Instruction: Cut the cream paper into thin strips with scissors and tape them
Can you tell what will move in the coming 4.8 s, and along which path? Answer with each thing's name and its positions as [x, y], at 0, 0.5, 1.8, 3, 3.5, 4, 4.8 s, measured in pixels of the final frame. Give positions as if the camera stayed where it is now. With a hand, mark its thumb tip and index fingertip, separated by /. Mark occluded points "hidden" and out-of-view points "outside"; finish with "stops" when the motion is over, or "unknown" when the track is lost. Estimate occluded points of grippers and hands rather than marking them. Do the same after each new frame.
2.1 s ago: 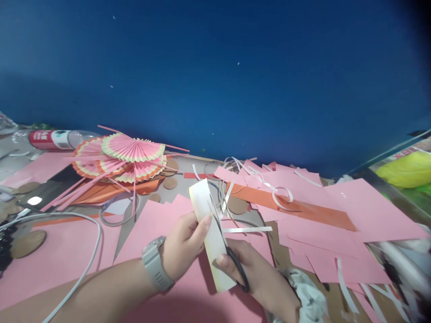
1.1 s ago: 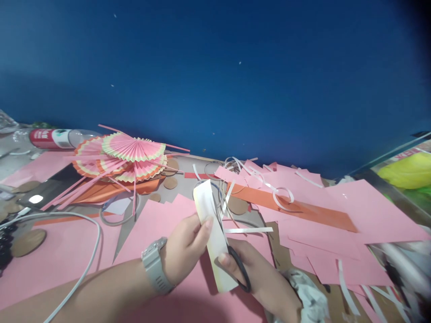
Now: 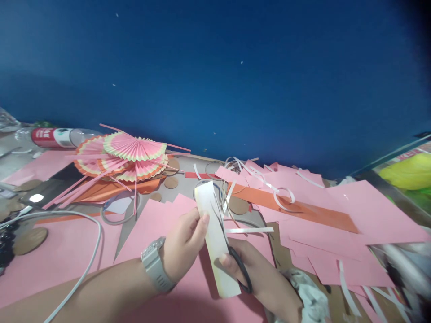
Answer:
wide cream paper strip: [216, 239] [216, 239] [219, 244] [221, 249] [222, 252] [220, 253] [221, 256]
left hand: [210, 213]/[215, 227] [210, 214]/[213, 230] [214, 216]/[215, 234] [216, 220]/[217, 237] [217, 222]/[217, 239] [211, 219]/[210, 239] [213, 216]/[208, 237]
right hand: [215, 252]/[219, 265] [216, 251]/[215, 264] [216, 249]/[216, 265] [217, 249]/[208, 255] [217, 249]/[207, 253] [215, 252]/[211, 262] [217, 254]/[213, 268]

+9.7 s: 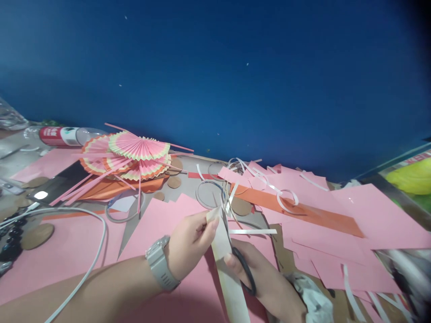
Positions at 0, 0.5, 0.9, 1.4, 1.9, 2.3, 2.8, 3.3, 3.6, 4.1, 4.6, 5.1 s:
left hand: [217, 218]/[215, 236] [218, 219]/[214, 237] [219, 220]/[215, 238] [219, 223]/[217, 241] [219, 223]/[218, 241] [218, 221]/[221, 230] [216, 220]/[210, 238] [217, 218]/[210, 237] [217, 219]/[210, 237] [217, 220]/[209, 238] [217, 221]/[210, 239] [219, 222]/[212, 240]
right hand: [220, 253]/[220, 269] [222, 252]/[221, 268] [221, 250]/[221, 267] [220, 252]/[214, 262] [220, 252]/[214, 264] [220, 252]/[215, 263] [221, 256]/[216, 269] [221, 255]/[219, 265] [221, 257]/[216, 267] [220, 256]/[213, 265] [220, 257]/[211, 262] [221, 257]/[207, 257]

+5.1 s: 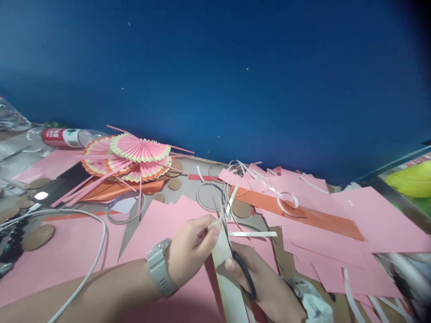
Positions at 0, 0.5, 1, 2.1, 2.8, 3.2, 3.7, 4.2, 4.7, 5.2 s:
black-handled scissors: [232, 250] [232, 251] [232, 250] [240, 239] [221, 280] [252, 239] [240, 245] [240, 253] [239, 252] [237, 251]
wide cream paper strip: [226, 273] [226, 274] [226, 273] [224, 283] [231, 297] stops
thin cream paper strip: hidden hidden hidden [234, 214] [220, 246] [231, 227] [214, 252] [215, 276] [225, 281] [225, 280]
left hand: [219, 224]/[212, 243] [219, 225]/[211, 243] [220, 226]/[213, 244] [213, 219]/[212, 233] [214, 214]/[223, 223] [214, 220]/[220, 232] [215, 225]/[221, 235] [228, 240]/[233, 253] [230, 242]/[227, 257] [229, 238]/[227, 253]
right hand: [222, 260]/[207, 259] [219, 258]/[204, 255] [221, 257]/[205, 253] [230, 241]/[226, 258] [210, 290]/[221, 293] [251, 246]/[226, 249] [241, 258]/[223, 256] [237, 267]/[210, 250] [235, 265]/[212, 248] [232, 260]/[213, 250]

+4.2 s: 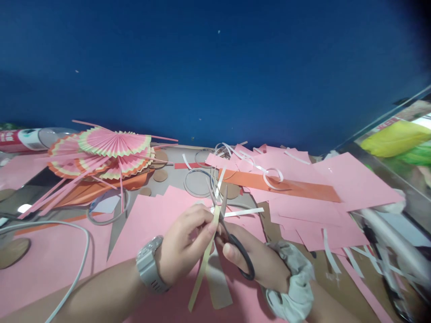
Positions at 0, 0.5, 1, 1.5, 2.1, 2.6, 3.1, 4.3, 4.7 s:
black-handled scissors: [226, 233] [225, 233] [224, 232] [223, 230] [223, 227] [233, 220] [230, 228] [233, 230] [250, 221]
wide cream paper strip: [215, 272] [215, 272] [215, 272] [215, 272] [215, 272] [215, 272] [215, 272] [207, 256] [215, 238]
thin cream paper strip: [205, 259] [214, 261] [215, 261] [216, 260] [218, 259] [203, 222] [192, 208] [219, 193] [219, 193]
left hand: [215, 223]/[220, 234] [217, 225]/[216, 239] [217, 221]/[216, 235] [217, 220]/[214, 237] [218, 220]/[214, 238] [191, 191]/[194, 209] [184, 187]/[196, 191] [195, 201]/[196, 193] [204, 222]/[217, 225]
right hand: [222, 248]/[198, 235] [220, 247]/[199, 233] [218, 242]/[202, 235] [215, 238]/[211, 247] [213, 236]/[209, 244] [210, 229]/[212, 227] [210, 234]/[218, 237] [212, 234]/[214, 237] [226, 216]/[228, 216]

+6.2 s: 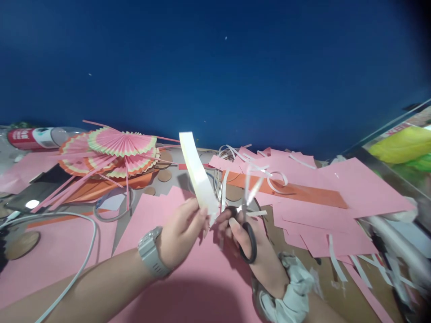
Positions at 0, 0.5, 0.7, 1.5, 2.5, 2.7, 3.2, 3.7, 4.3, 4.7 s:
black-handled scissors: [243, 217] [221, 236] [222, 236] [221, 233] [220, 232] stops
wide cream paper strip: [199, 179] [196, 171] [197, 176] [194, 170] [196, 176] [196, 176] [198, 174] [192, 177] stops
left hand: [206, 207]/[208, 224] [207, 210]/[207, 226] [207, 210]/[208, 225] [207, 207]/[206, 223] [207, 206]/[206, 226] [207, 206]/[206, 225] [209, 208]/[209, 228] [205, 207]/[212, 212] [202, 202]/[206, 216] [202, 203]/[204, 218]
right hand: [226, 217]/[223, 227] [213, 252]/[208, 249] [216, 248]/[211, 254] [218, 249]/[210, 251] [211, 241]/[215, 252] [211, 241]/[215, 252] [212, 242]/[212, 251] [208, 242]/[214, 250] stops

